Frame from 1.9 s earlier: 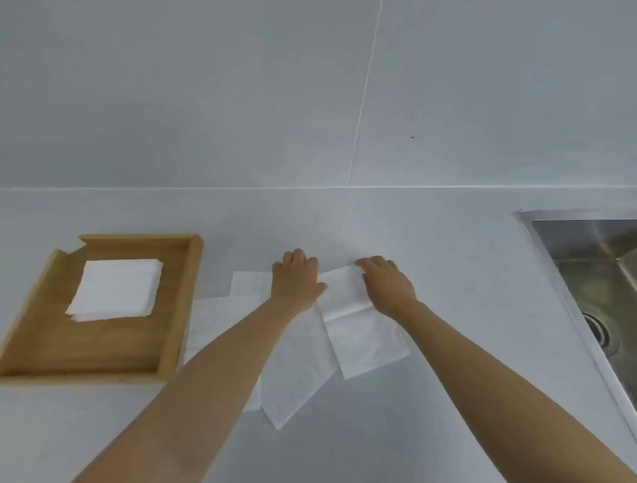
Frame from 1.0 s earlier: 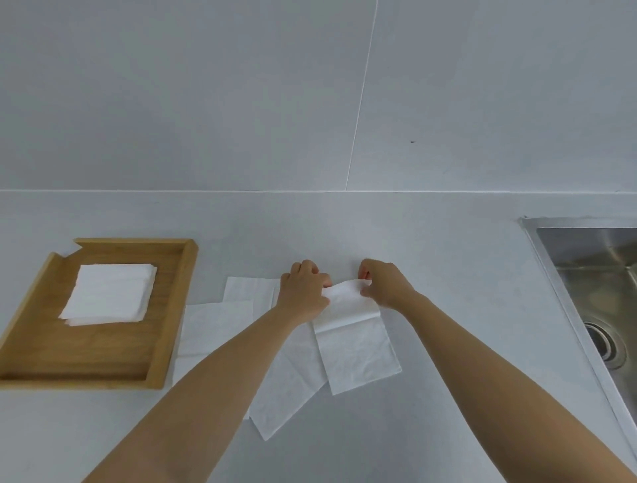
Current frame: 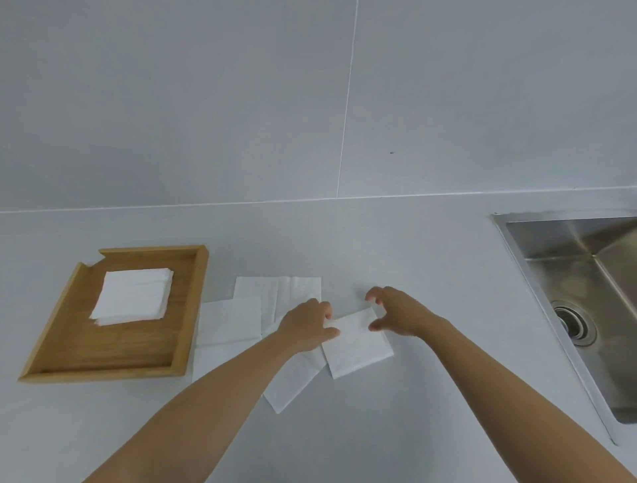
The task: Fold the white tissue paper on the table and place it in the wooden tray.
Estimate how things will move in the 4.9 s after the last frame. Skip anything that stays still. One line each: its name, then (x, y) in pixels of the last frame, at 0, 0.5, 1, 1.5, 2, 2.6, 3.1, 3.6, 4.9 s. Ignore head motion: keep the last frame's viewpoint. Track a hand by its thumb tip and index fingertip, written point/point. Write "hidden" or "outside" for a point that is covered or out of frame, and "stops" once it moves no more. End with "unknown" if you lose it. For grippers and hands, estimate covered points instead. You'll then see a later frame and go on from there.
white tissue paper: (356, 344) (358, 347) (328, 336) (180, 305) (125, 294) stops
white tissue paper: (294, 376) (294, 376) (294, 376) (294, 376) (294, 376) (294, 376) (294, 376) (294, 376) (332, 329)
left hand: (339, 329)/(329, 317) (328, 325)/(327, 314) (304, 318)/(306, 317) (161, 286)/(157, 276) (100, 279)/(106, 268) (106, 275)/(103, 254) (209, 284)/(207, 277) (286, 303)/(299, 289) (323, 284)/(323, 290)
right hand: (369, 326)/(363, 297) (364, 329)/(367, 316) (345, 320)/(351, 321) (210, 289)/(211, 288) (152, 281)/(151, 276) (166, 275)/(167, 261) (245, 277)/(246, 262) (325, 323)/(339, 299) (366, 303)/(360, 305)

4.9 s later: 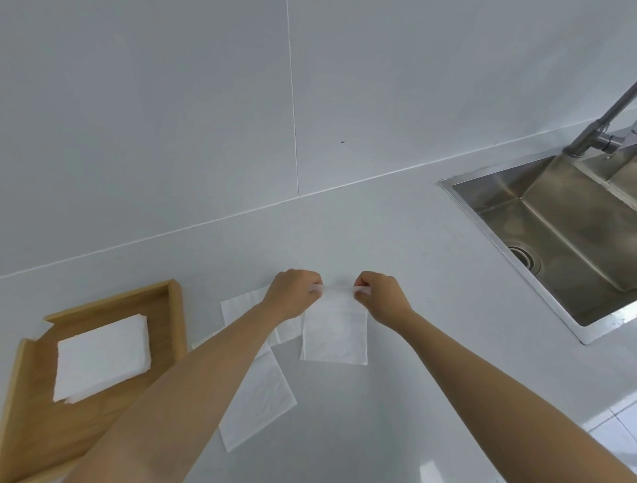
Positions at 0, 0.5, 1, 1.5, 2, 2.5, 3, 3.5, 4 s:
white tissue paper: (335, 325) (336, 341) (335, 341) (330, 336) (203, 309) (93, 355) (106, 358) (98, 359) (98, 359)
white tissue paper: (257, 393) (257, 393) (257, 393) (257, 393) (257, 393) (257, 393) (257, 393) (257, 393) (242, 377)
left hand: (314, 283)/(315, 290) (314, 358)/(311, 346) (319, 320)/(317, 302) (305, 314)/(312, 315) (179, 297)/(174, 304) (60, 345)/(53, 338) (67, 349)/(57, 337) (143, 312)/(139, 300) (201, 337)/(208, 315)
right hand: (360, 290)/(355, 293) (357, 352)/(352, 330) (350, 329)/(355, 310) (351, 318)/(353, 314) (235, 287)/(236, 282) (127, 324)/(123, 309) (132, 325)/(129, 326) (184, 296)/(178, 286) (245, 327)/(239, 305)

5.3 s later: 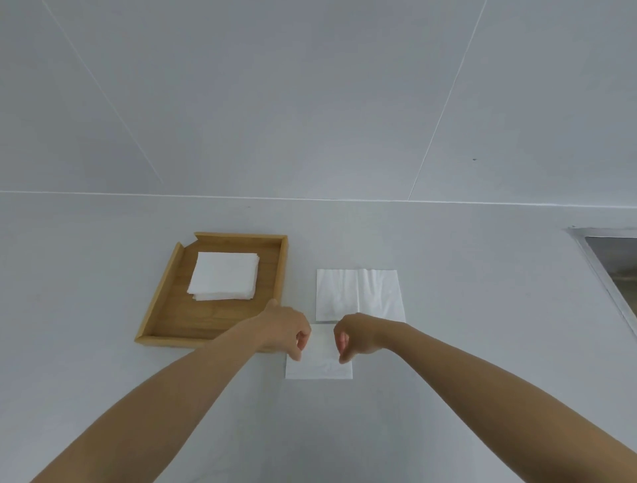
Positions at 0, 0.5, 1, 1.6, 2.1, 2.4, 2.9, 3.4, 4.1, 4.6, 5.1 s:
white tissue paper: (320, 354) (320, 352) (317, 347) (238, 263) (215, 270) (218, 274) stops
left hand: (305, 352)/(300, 346) (303, 335)/(303, 311) (300, 328)/(302, 316) (229, 248)/(226, 238) (201, 257)/(198, 246) (203, 263)/(197, 247) (269, 243)/(264, 227) (355, 259)/(365, 251) (376, 264)/(384, 267) (354, 253)/(354, 256) (332, 305)/(334, 299)
right hand: (338, 358)/(340, 349) (339, 333)/(337, 313) (336, 333)/(335, 324) (273, 258)/(276, 253) (243, 261)/(242, 252) (250, 263)/(248, 251) (303, 247)/(306, 230) (387, 291)/(402, 277) (393, 310)/(394, 310) (393, 281)/(392, 276) (372, 321)/(370, 305)

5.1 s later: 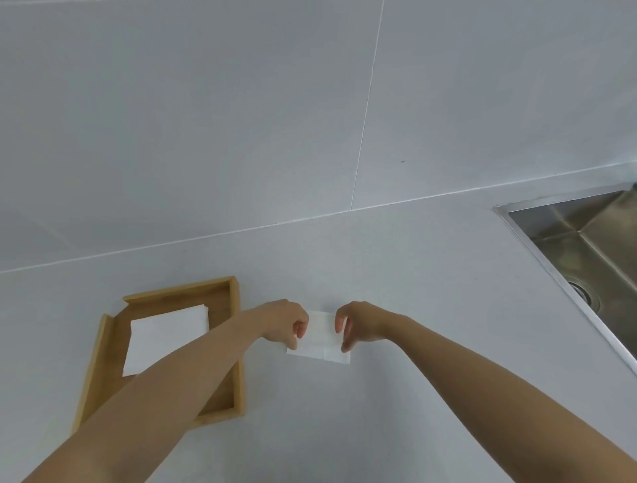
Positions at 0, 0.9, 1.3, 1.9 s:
white tissue paper: (320, 337) (320, 336) (317, 329) (201, 304)
left hand: (298, 341)/(299, 334) (308, 316)/(305, 302) (299, 312)/(299, 309) (181, 288)/(174, 276)
right hand: (343, 348)/(337, 330) (342, 325)/(344, 318) (337, 312)/(339, 312) (234, 284)/(241, 272)

